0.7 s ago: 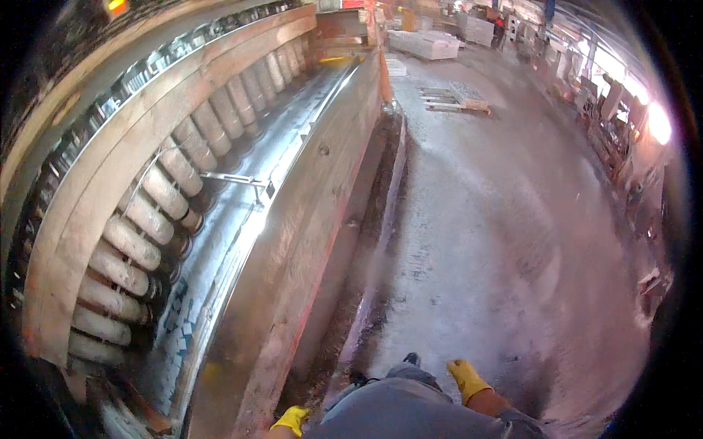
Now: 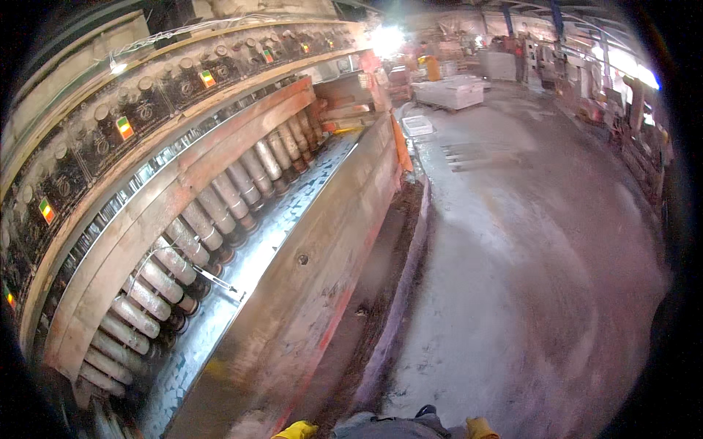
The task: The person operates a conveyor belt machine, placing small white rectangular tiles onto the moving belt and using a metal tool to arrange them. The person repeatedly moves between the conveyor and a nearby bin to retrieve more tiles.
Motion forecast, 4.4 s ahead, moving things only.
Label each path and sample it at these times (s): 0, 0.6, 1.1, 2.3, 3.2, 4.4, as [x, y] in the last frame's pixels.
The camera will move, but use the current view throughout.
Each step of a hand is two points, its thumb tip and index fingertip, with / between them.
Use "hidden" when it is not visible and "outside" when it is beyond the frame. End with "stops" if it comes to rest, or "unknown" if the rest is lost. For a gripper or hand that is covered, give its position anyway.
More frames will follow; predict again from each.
left hand: [320, 428]/[320, 426] [342, 378]/[340, 381] [417, 267]/[414, 265] [391, 232]/[386, 237] [406, 176]/[401, 182] [344, 128]/[338, 135]
right hand: [464, 416]/[466, 421] [477, 372]/[480, 378] [492, 335]/[493, 339] [488, 216]/[489, 223] [481, 151]/[482, 156] [419, 115]/[421, 118]

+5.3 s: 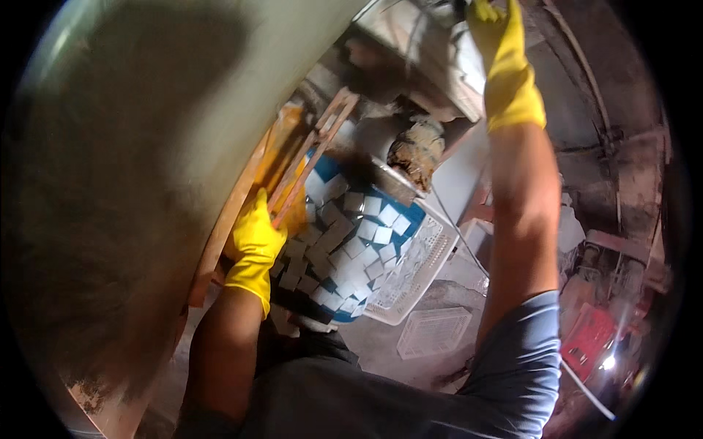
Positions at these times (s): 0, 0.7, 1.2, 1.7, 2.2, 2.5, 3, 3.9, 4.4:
dark metal hand tool with a long bar: [461, 11] [391, 280] [345, 364] [343, 364] [342, 361] [341, 363] [337, 366] [344, 354] [391, 293]
left hand: [280, 225]/[260, 192] [275, 214]/[258, 186] [278, 201]/[264, 182] [276, 198]/[261, 179] [274, 198]/[260, 177] [274, 196]/[262, 178] [272, 196]/[260, 176] [270, 201]/[255, 177] [269, 214]/[252, 179]
right hand: [490, 16]/[487, 2] [421, 323]/[399, 307] [360, 389]/[357, 391] [357, 386]/[355, 388] [357, 384]/[355, 387] [355, 387]/[354, 389] [352, 391]/[350, 393] [360, 381]/[362, 382] [400, 344]/[424, 318]

